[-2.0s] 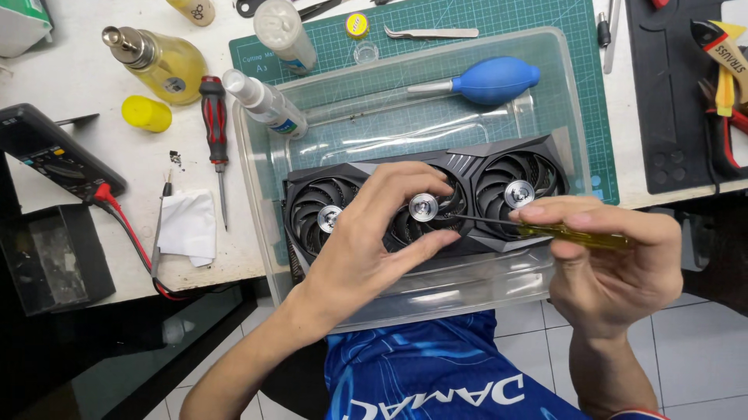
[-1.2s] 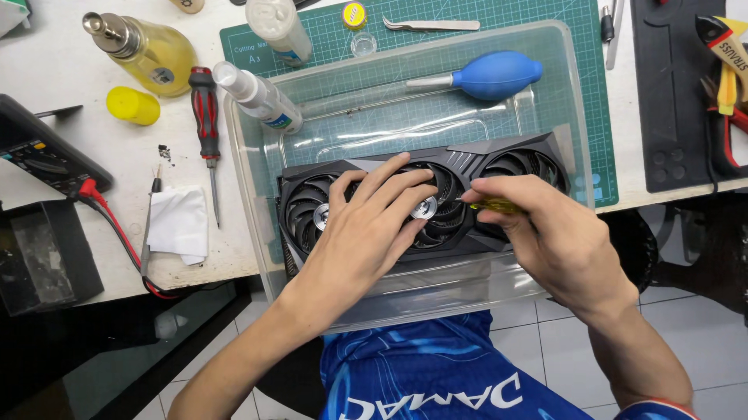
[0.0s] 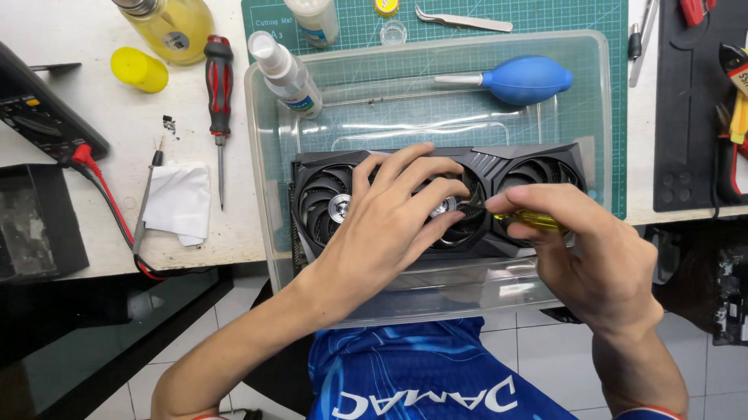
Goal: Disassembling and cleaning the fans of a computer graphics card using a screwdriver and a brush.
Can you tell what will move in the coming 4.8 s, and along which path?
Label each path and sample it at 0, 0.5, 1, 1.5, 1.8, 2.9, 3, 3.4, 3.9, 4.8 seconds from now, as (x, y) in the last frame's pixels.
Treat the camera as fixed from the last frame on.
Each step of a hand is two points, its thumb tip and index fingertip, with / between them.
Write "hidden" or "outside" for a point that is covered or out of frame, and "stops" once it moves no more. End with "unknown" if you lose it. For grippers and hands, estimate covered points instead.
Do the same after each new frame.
yellow-handled screwdriver: (520, 217) (526, 229) (521, 239) (501, 248) (501, 239) (500, 201) (499, 201) (493, 200) (482, 204) (486, 209)
left hand: (458, 214)/(461, 194) (460, 215)/(462, 205) (458, 217)/(453, 216) (455, 216)/(442, 222) (459, 216)/(447, 216) (437, 213)/(449, 187) (437, 213)/(449, 187) (436, 212)/(447, 188) (456, 216)/(469, 178) (464, 199)/(476, 199)
right hand: (539, 214)/(514, 192) (535, 227)/(522, 207) (530, 236)/(516, 217) (482, 257)/(486, 231) (488, 250)/(490, 215) (496, 206)/(487, 175) (499, 204)/(485, 176) (490, 206)/(478, 175) (466, 218)/(526, 212) (479, 243)/(504, 194)

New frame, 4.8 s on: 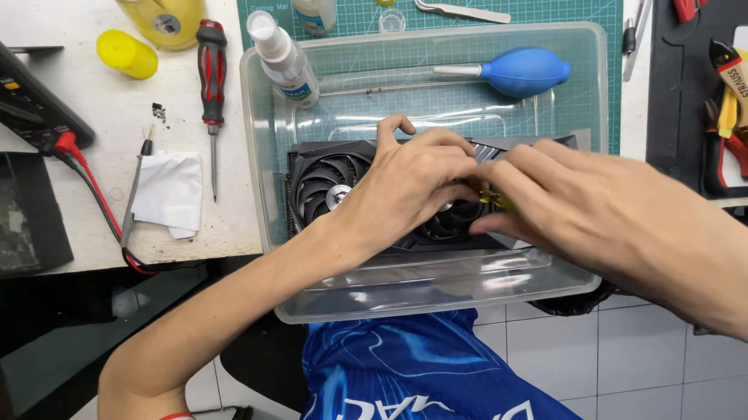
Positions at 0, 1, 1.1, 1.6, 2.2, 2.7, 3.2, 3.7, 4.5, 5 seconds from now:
yellow-handled screwdriver: (491, 198) hidden hidden hidden (578, 209) (533, 253) (537, 256) (552, 241) (498, 200) (458, 199)
left hand: (469, 189)/(481, 189) (339, 103)/(361, 102) (343, 100)/(363, 107) (364, 80)/(367, 103) (444, 156)/(445, 145) (448, 226)/(450, 227) (454, 237)/(456, 234) (454, 236)/(459, 218) (431, 260)/(434, 218) (430, 255)/(431, 216)
right hand: (484, 232)/(509, 184) (521, 197)/(506, 205) (533, 204)/(508, 208) (495, 214)/(497, 230) (565, 230)/(564, 176) (529, 261)/(527, 239) (534, 262)/(533, 238) (565, 253)/(598, 226) (507, 198)/(510, 191) (477, 205)/(466, 188)

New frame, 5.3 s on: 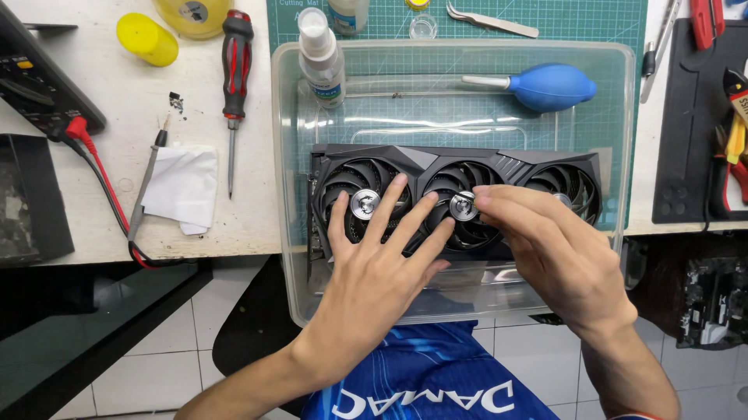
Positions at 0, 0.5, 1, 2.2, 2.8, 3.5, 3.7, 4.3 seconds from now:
yellow-handled screwdriver: (477, 201) (467, 206) (477, 198) (458, 210) (466, 197) hidden hidden hidden
left hand: (445, 259)/(450, 223) (445, 262)/(448, 222) (446, 264)/(447, 225) (453, 217)/(459, 172) (463, 199)/(470, 191) (464, 194)/(454, 195) (462, 199)/(456, 195) (453, 188)/(461, 191)
right hand: (498, 216)/(481, 198) (502, 220)/(467, 206) (484, 226)/(496, 198) (465, 218)/(486, 207) (574, 215)/(473, 167) (497, 193)/(500, 196) (500, 210)/(507, 222) (482, 185)/(508, 212)

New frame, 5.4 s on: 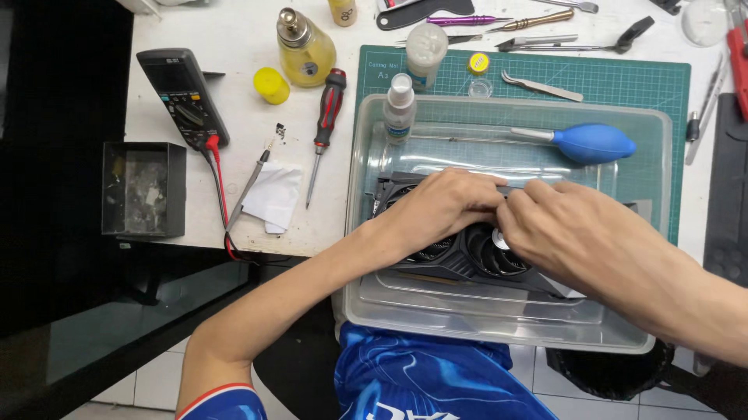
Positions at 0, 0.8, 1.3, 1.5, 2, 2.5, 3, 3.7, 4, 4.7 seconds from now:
yellow-handled screwdriver: hidden hidden (603, 220) (695, 228) outside (716, 235) (743, 243) (678, 284) (677, 284) (736, 293)
left hand: (506, 216)/(488, 220) (508, 225)/(494, 227) (512, 222)/(527, 213) (505, 256)/(518, 237) (485, 209)/(494, 190) (440, 140)/(445, 148) (520, 161)/(526, 160) (642, 270)/(652, 261) (635, 273)/(650, 265) (667, 274)/(685, 265)
right hand: (556, 226)/(527, 211) (537, 218)/(553, 252) (574, 224)/(626, 239) (694, 229)/(684, 234) outside/(722, 251) (727, 235)/(688, 246) outside/(724, 232) (676, 283)/(687, 277) (676, 281)/(689, 279) outside

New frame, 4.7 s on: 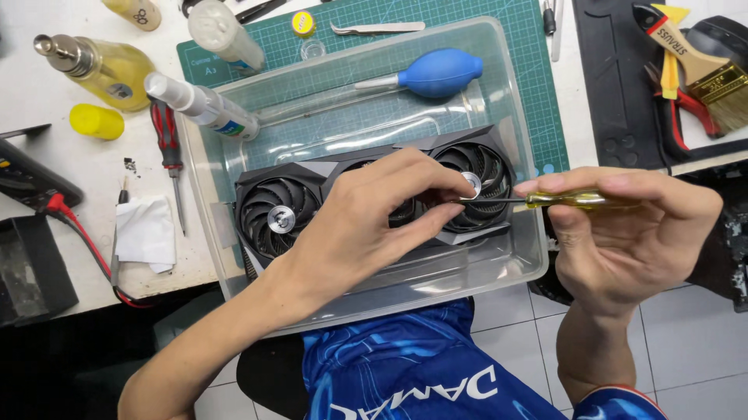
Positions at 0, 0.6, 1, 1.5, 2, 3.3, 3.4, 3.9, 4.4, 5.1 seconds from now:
yellow-handled screwdriver: (545, 201) (569, 197) (550, 201) (539, 199) (523, 203) (500, 210) (497, 213) (498, 211) (503, 212) (504, 196)
left hand: (458, 207)/(470, 191) (453, 204)/(473, 182) (447, 200)/(476, 178) (438, 198)/(474, 179) (439, 199)/(475, 180) (486, 226)/(501, 189) (488, 210)/(489, 204) (488, 205)/(494, 201) (461, 207)/(483, 176) (493, 196)/(491, 191)
right hand: (559, 200)/(614, 183) (579, 202)/(618, 184) (553, 208)/(568, 192) (544, 206)/(557, 193) (534, 211)/(537, 196) (467, 240)/(560, 236) (466, 247)/(557, 235) (557, 237)/(514, 206) (550, 258)/(509, 229) (550, 241)/(506, 206)

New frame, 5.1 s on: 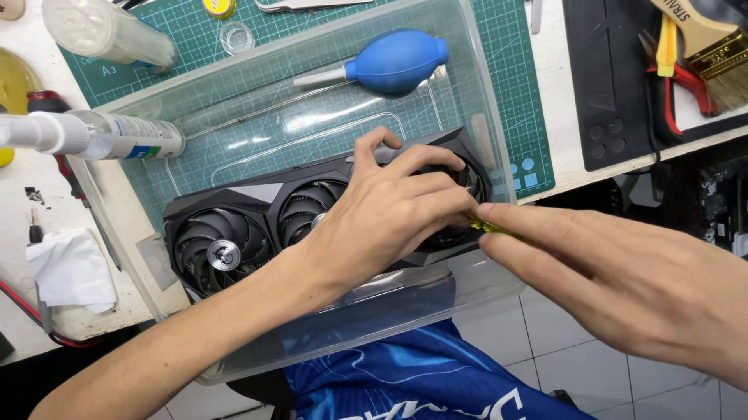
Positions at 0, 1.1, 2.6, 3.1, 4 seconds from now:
yellow-handled screwdriver: (484, 225) (482, 227) hidden (582, 223) (507, 307)
left hand: (470, 216)/(468, 209) (472, 234)/(478, 210) (229, 123)/(231, 125) (215, 125)/(231, 128) (397, 310)/(402, 299)
right hand: (539, 282)/(486, 240) (477, 264)/(551, 258) (556, 240)/(556, 269) (565, 226)/(555, 206) (503, 313)/(496, 284)

